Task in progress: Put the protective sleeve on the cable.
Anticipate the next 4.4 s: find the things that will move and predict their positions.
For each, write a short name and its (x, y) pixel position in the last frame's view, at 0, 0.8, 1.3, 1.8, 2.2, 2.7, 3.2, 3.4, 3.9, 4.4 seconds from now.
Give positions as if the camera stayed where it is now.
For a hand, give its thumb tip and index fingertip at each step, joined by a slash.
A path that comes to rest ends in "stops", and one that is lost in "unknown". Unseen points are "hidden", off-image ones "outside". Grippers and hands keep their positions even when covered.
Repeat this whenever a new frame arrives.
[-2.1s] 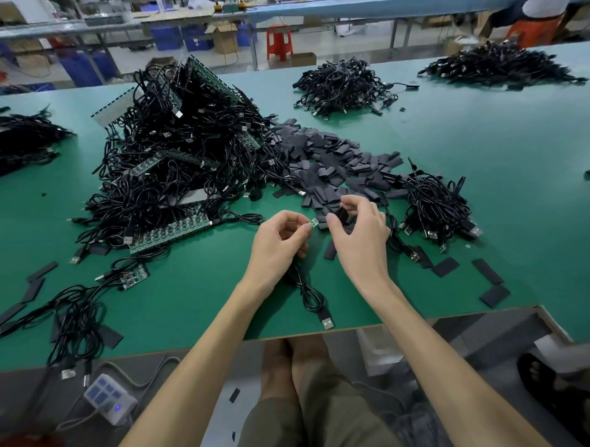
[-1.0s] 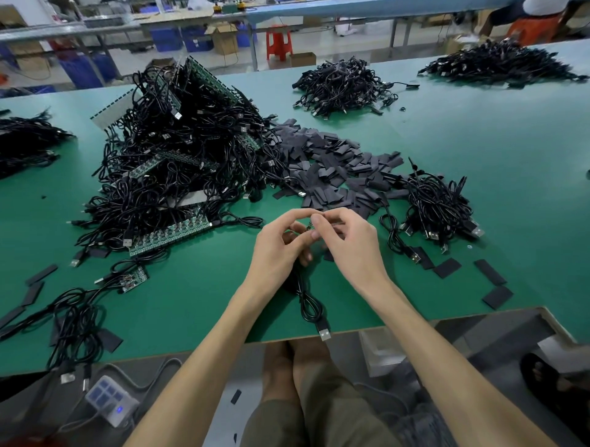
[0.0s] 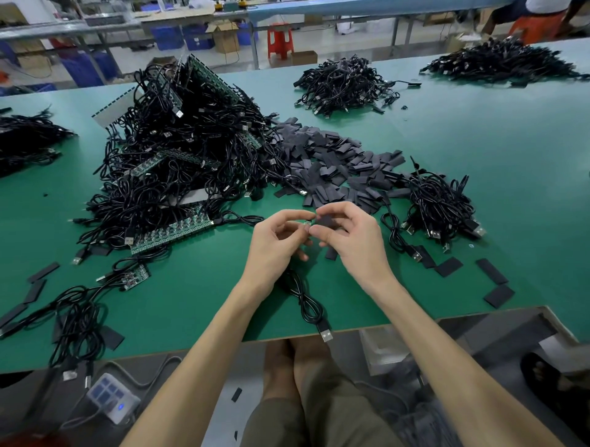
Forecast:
coiled black USB cable: (308, 302) (307, 302) (307, 303) (307, 302) (306, 302) (307, 301) (310, 290) (309, 289) (307, 285) (305, 283)
flat black protective sleeve: (324, 221) (335, 212) (334, 212) (333, 213) (331, 215) (330, 216) (346, 207) (335, 212) stops
left hand: (309, 228)/(312, 219) (310, 228)/(306, 226) (312, 231)/(311, 230) (311, 230)/(313, 230) (309, 230)/(313, 228) (311, 227)/(311, 229) (310, 225)/(314, 231) (310, 225)/(315, 234) (314, 229)/(316, 231) (314, 229)/(314, 222)
right hand: (309, 230)/(319, 216) (324, 218)/(324, 216) (325, 219)/(324, 219) (322, 218)/(323, 219) (318, 218)/(319, 222) (316, 218)/(318, 225) (333, 208)/(332, 212) (323, 215)/(322, 218) stops

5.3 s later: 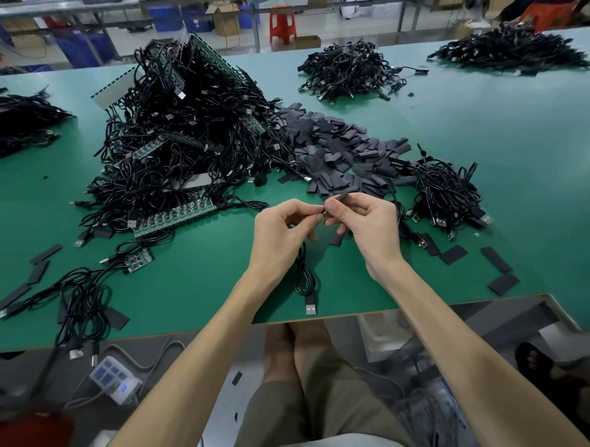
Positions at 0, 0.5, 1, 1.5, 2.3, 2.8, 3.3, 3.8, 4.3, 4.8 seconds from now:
coiled black USB cable: (304, 274) (297, 266) (293, 274) (292, 274) (290, 273) (289, 272) (290, 272) (291, 276) stops
flat black protective sleeve: (340, 196) (333, 208) (334, 213) (332, 216) (332, 215) (330, 213) (329, 212) (328, 213) (328, 212) (329, 207)
left hand: (320, 215)/(322, 213) (309, 210)/(313, 207) (297, 221)/(312, 216) (304, 218)/(314, 214) (308, 217)/(312, 215) (305, 217)/(309, 215) (302, 215)/(308, 213) (297, 217)/(306, 214) (296, 218)/(305, 217) (304, 215)/(308, 218)
right hand: (327, 202)/(328, 203) (316, 211)/(321, 204) (318, 217)/(319, 212) (314, 219)/(317, 212) (315, 219)/(318, 212) (311, 218)/(317, 211) (312, 218)/(318, 208) (312, 218)/(316, 209) (312, 216)/(317, 210) (320, 208)/(321, 209)

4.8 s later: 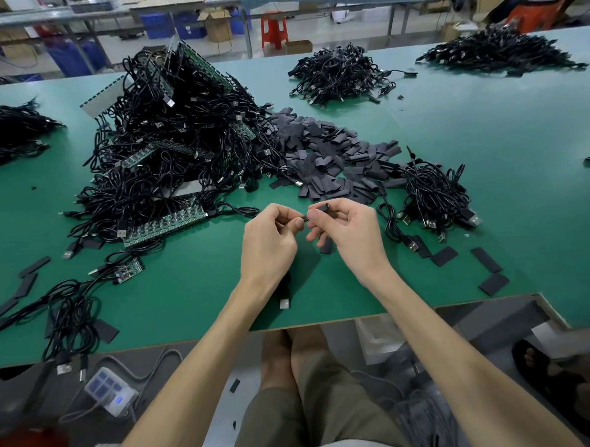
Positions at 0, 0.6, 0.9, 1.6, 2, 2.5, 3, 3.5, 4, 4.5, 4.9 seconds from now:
coiled black USB cable: (286, 285) (286, 285) (286, 292) (288, 291) (289, 290) (288, 288) (307, 260) (318, 257) (439, 192) hidden hidden
flat black protective sleeve: (319, 211) (317, 210) (321, 211) (323, 203) (324, 203) (324, 205) (348, 194) (347, 189) hidden hidden hidden
coiled black USB cable: (239, 211) (239, 211) (239, 211) (239, 211) (239, 211) (239, 211) (239, 211) (239, 211) (239, 211) (249, 237) (226, 220)
left hand: (295, 220)/(299, 223) (293, 220)/(298, 222) (308, 217)/(307, 219) (308, 218)/(301, 224) (310, 219)/(300, 225) (309, 220)/(302, 223) (308, 214)/(306, 217) (321, 234)/(327, 229) (410, 162)/(402, 142) (273, 248)/(278, 230) (298, 246)/(292, 240)
right hand: (310, 213)/(311, 213) (314, 206)/(312, 212) (326, 198)/(316, 212) (316, 209)/(312, 208) (317, 210)/(312, 206) (314, 215)/(313, 204) (336, 201)/(334, 194) (341, 192)/(337, 195) (335, 213)/(332, 216) (327, 207)/(322, 203) (323, 210)/(319, 206)

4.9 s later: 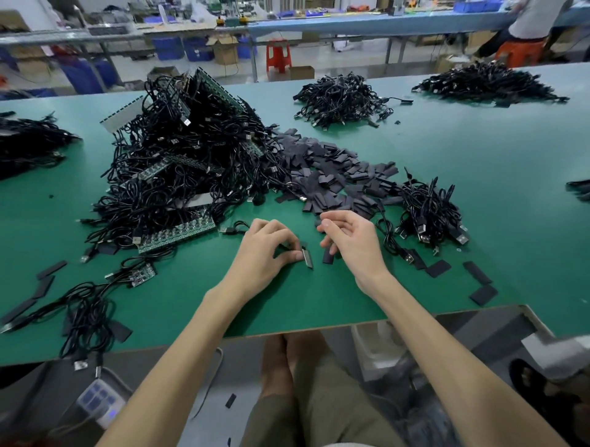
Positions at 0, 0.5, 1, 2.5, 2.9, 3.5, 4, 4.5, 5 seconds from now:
coiled black USB cable: (240, 229) (243, 227) (241, 225) (238, 209) stops
flat black protective sleeve: hidden hidden hidden (311, 226) (303, 231) (318, 225) (322, 221) (326, 217) (330, 213)
left hand: (302, 256)/(296, 251) (299, 241)/(300, 244) (296, 236)/(295, 247) (303, 219)/(294, 236) (298, 230)/(298, 235) (306, 236)/(307, 234) (305, 235)/(308, 232) (305, 236)/(307, 232) (295, 227)/(298, 230)
right hand: (327, 224)/(323, 219) (328, 224)/(325, 221) (326, 224)/(322, 220) (297, 234)/(308, 211) (298, 245)/(301, 222) (310, 231)/(320, 225) (306, 231)/(310, 229) (309, 230)/(311, 227) (322, 217)/(320, 218)

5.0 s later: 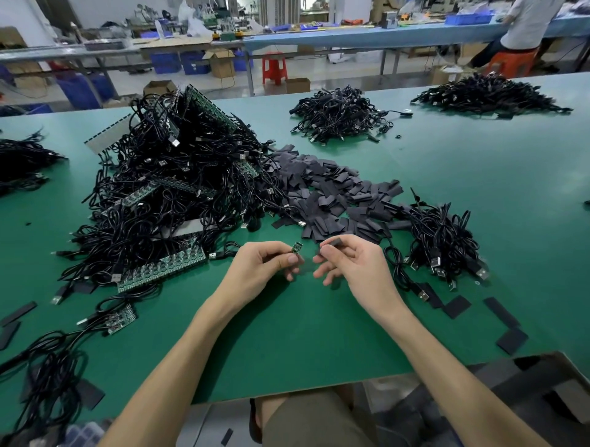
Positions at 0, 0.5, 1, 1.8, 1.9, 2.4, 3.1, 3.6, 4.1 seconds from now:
coiled black USB cable: (231, 249) (234, 250) (234, 250) (236, 253) (239, 251) (243, 247) stops
flat black protective sleeve: (332, 243) (330, 246) (322, 250) (317, 254) (322, 250) (329, 246) (321, 261) stops
left hand: (294, 258)/(298, 261) (286, 258)/(285, 274) (288, 259)/(283, 275) (303, 259)/(302, 267) (303, 263)/(303, 256) (302, 256)/(303, 251) (291, 249)/(297, 254) (290, 252)/(296, 259) (288, 251)/(296, 261)
right hand: (324, 248)/(322, 248) (322, 250)/(320, 250) (318, 257)/(315, 252) (312, 263)/(311, 256) (316, 257)/(317, 251) (321, 252)/(322, 246) (310, 265)/(307, 261) (311, 268)/(308, 263) (312, 261)/(308, 261)

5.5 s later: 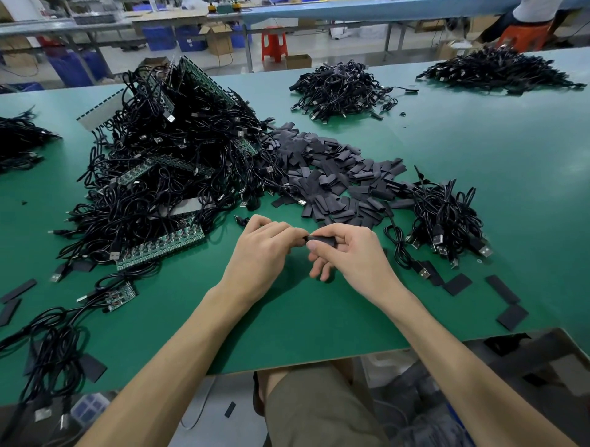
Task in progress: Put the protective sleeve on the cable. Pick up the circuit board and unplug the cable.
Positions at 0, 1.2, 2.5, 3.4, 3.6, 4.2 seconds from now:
coiled black USB cable: (242, 221) (297, 227) hidden hidden hidden hidden
flat black protective sleeve: (322, 241) (345, 218) hidden hidden hidden hidden
long green circuit board strip with cables: (160, 247) (160, 247) (160, 247) (149, 240) (206, 220) (297, 223)
left hand: (291, 235)/(301, 236) (295, 233)/(300, 220) (249, 223)/(255, 205) (209, 202)/(204, 219) (260, 203)/(253, 213) (306, 212)/(298, 199)
right hand: (311, 244)/(310, 241) (340, 216)/(335, 216) (320, 241)/(315, 233) (321, 239)/(315, 233) (315, 240)/(312, 232) (322, 232)/(324, 236)

